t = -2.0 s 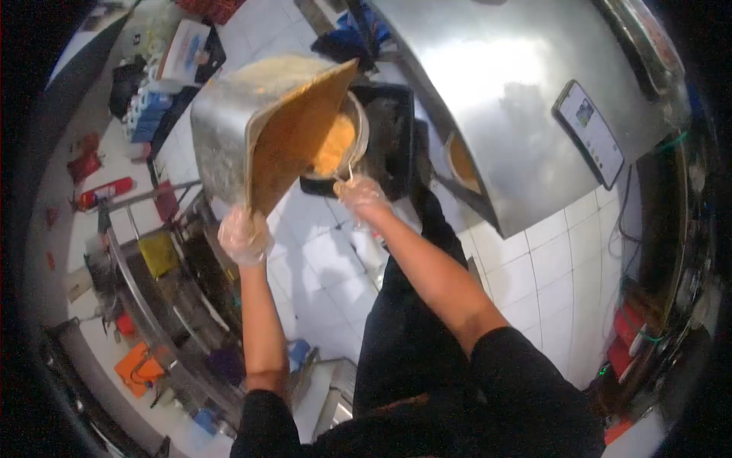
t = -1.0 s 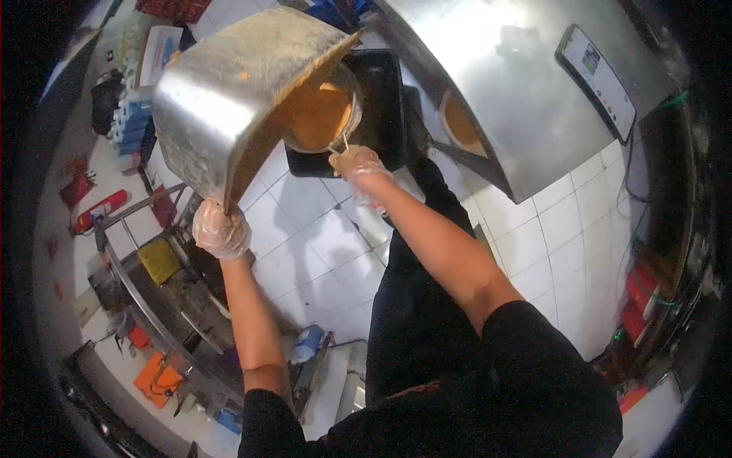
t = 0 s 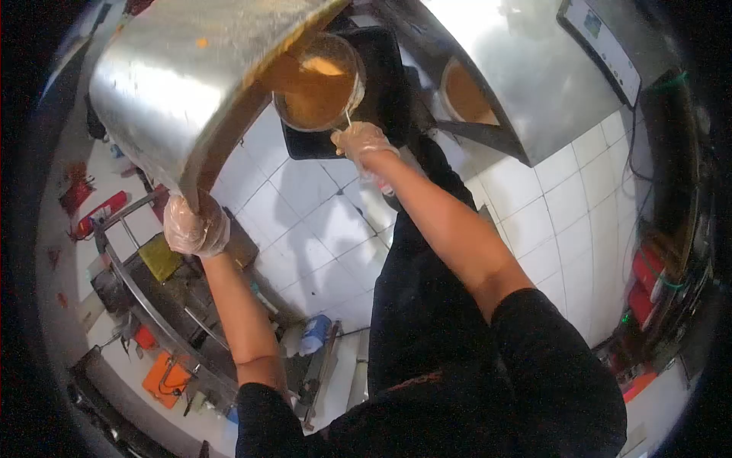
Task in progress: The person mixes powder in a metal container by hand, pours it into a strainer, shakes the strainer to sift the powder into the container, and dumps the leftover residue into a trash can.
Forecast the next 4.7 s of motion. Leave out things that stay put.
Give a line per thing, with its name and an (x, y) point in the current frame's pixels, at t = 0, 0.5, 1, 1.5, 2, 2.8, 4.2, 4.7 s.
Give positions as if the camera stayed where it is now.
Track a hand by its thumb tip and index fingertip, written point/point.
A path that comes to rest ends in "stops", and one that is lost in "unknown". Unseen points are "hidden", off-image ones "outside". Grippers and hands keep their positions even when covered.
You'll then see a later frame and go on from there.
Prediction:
powder-coated rectangular metal container: (206, 74) (198, 92) (217, 93) (194, 134) (165, 287) (223, 305) (707, 270) hidden
round metal strainer with handle: (318, 82) (315, 87) (315, 94) (327, 98) (305, 129) (181, 361) hidden hidden
left hand: (199, 190)/(186, 182) (197, 202)/(187, 197) (211, 202)/(195, 196) (193, 232)/(189, 229) (192, 351)/(181, 340) (213, 358)/(201, 330) (678, 329)/(690, 280) unknown
right hand: (334, 140)/(344, 149) (335, 138)/(343, 150) (337, 148)/(346, 159) (356, 152)/(364, 162) (372, 216)/(387, 226) outside/(387, 455) unknown

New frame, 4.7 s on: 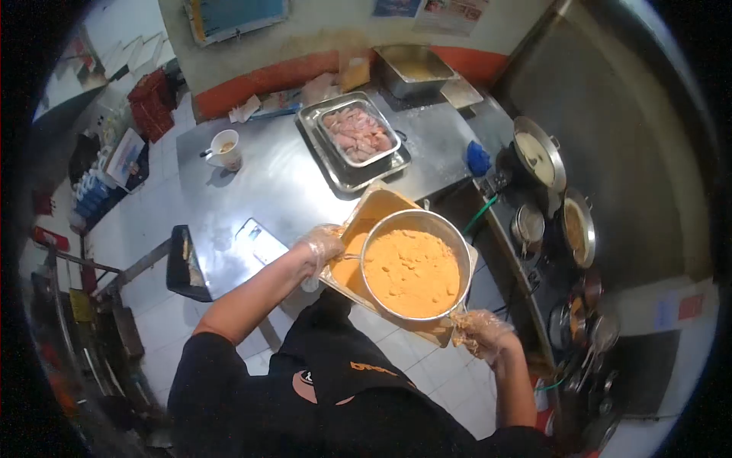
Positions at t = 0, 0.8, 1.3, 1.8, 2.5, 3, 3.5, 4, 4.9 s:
powder-coated rectangular metal container: (396, 262) (452, 129) (457, 114) stops
round metal strainer with handle: (415, 264) (482, 123) (460, 116) (458, 111) (463, 105) (463, 108) (462, 110) (459, 112) (449, 110)
left hand: (341, 254)/(352, 241) (419, 123)/(418, 119) (419, 105)/(413, 106) (420, 111)/(416, 113) stops
right hand: (461, 324)/(459, 329) (504, 153)/(504, 160) (494, 132)/(494, 139) (492, 123)/(492, 129) (496, 118)/(499, 126) (492, 119)/(491, 127) (494, 124)/(490, 129) (494, 128)/(492, 135) (489, 128)/(484, 131)

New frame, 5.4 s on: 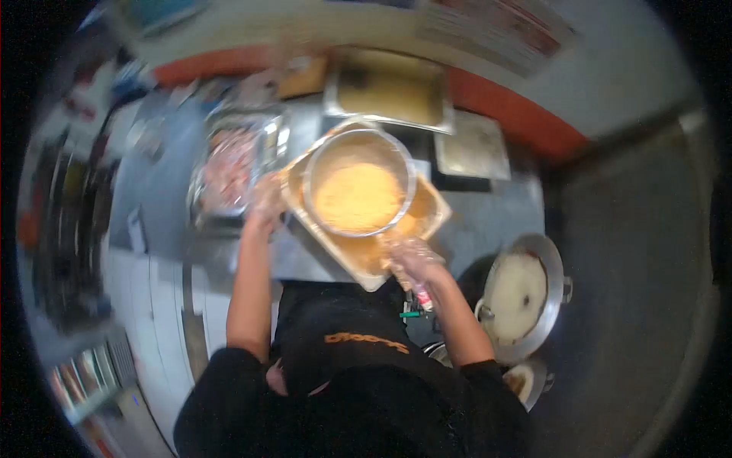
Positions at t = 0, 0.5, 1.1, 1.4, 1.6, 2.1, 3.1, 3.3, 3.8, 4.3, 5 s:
powder-coated rectangular metal container: (365, 203) (363, 202) (363, 200) (365, 200) (362, 199) (343, 195) stops
round metal strainer with handle: (359, 182) (379, 190) (376, 200) (373, 198) (377, 205) (357, 200) (356, 199) (355, 205) (354, 195) (349, 198) (363, 202)
left hand: (278, 180)/(282, 175) (287, 178)/(293, 173) (281, 177)/(282, 172) (281, 176)/(284, 172) (281, 175)/(282, 171) (267, 154)/(269, 149) (261, 199)/(267, 197) (249, 198)/(257, 195) (245, 200)/(254, 198) (237, 201)/(246, 198) (239, 211)/(249, 208)
right hand: (397, 254)/(394, 254) (398, 253)/(397, 267) (394, 257)/(391, 258) (397, 256)/(394, 258) (399, 253)/(401, 257) (382, 255)/(385, 263) (374, 257)/(375, 265) (374, 257)/(372, 264) (378, 253)/(373, 253) (374, 259)/(371, 267) (376, 256)/(378, 266)

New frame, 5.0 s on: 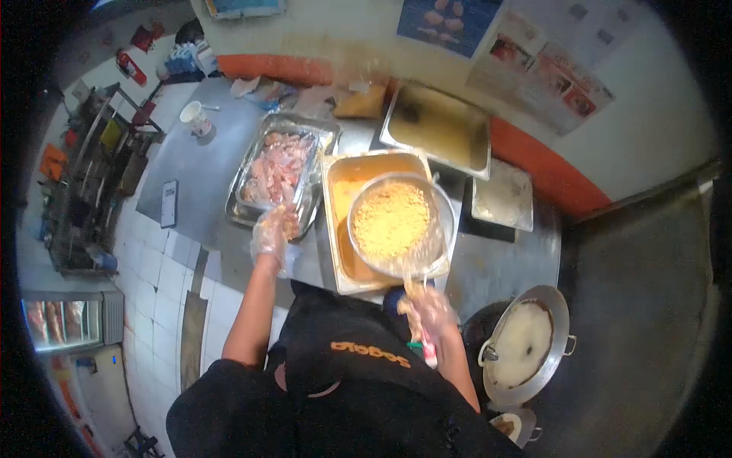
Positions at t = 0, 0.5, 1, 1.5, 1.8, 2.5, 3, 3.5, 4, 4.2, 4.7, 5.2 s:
round metal strainer with handle: (403, 226) (400, 223) (402, 217) (392, 208) (400, 205) (400, 207) (400, 207) (395, 210) (389, 214) (390, 209) (390, 208) (391, 202)
left hand: (284, 208)/(293, 208) (284, 203)/(294, 204) (279, 200)/(291, 202) (275, 196)/(287, 197) (274, 192)/(285, 191) (274, 188)/(285, 187) (278, 182)/(289, 180) (286, 186)/(293, 184) (280, 186)/(287, 185) (277, 189)/(284, 187) (271, 190)/(283, 190) (258, 195)/(272, 195)
right hand: (405, 276)/(404, 286) (411, 275)/(407, 284) (407, 277)/(407, 284) (406, 274)/(403, 278) (414, 279)/(408, 281) (412, 278)/(404, 285) (410, 284)/(405, 293) (406, 278)/(399, 283) (402, 283)/(398, 298) (404, 287)/(398, 299) (395, 275)/(391, 290) (394, 276)/(392, 277)

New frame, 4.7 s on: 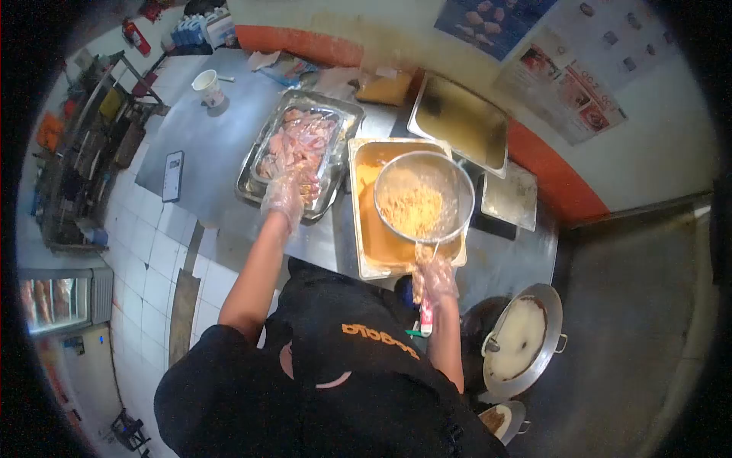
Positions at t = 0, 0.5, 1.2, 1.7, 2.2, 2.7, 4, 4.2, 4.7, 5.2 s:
round metal strainer with handle: (424, 197) (424, 191) (420, 191) (419, 192) (419, 200) (424, 202) (432, 208) (435, 214) (437, 216) (430, 208)
left hand: (300, 168)/(311, 169) (284, 172)/(297, 173) (293, 163)/(304, 165) (296, 162)/(307, 163) (296, 155)/(304, 154) (292, 151)/(306, 153) (287, 155)/(299, 156) (287, 160)/(303, 162) (294, 162)/(301, 161) (295, 170)/(305, 169)

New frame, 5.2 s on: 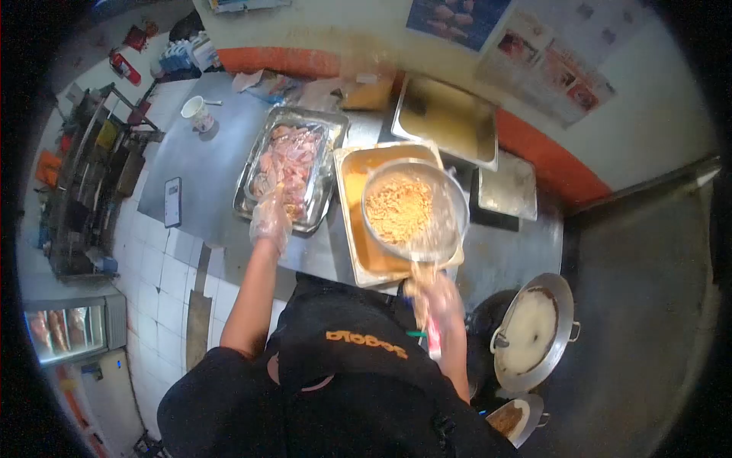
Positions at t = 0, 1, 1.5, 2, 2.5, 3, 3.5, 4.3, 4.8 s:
round metal strainer with handle: (415, 211) (416, 196) (422, 193) (418, 192) (423, 195) (417, 193) (422, 192) (428, 205) (425, 207)
left hand: (282, 187)/(292, 185) (294, 184)/(309, 185) (302, 188)/(315, 190) (312, 185)/(327, 189) (299, 182)/(310, 178) (292, 191)/(310, 192) (295, 199)/(307, 200) (276, 198)/(294, 197) (265, 204)/(279, 205)
right hand: (416, 267)/(413, 276) (425, 266)/(422, 279) (422, 274)/(420, 283) (423, 260)/(418, 278) (427, 269)/(427, 284) (423, 259)/(424, 281) (425, 262)/(427, 277) (434, 274)/(434, 288) (434, 270)/(430, 280)

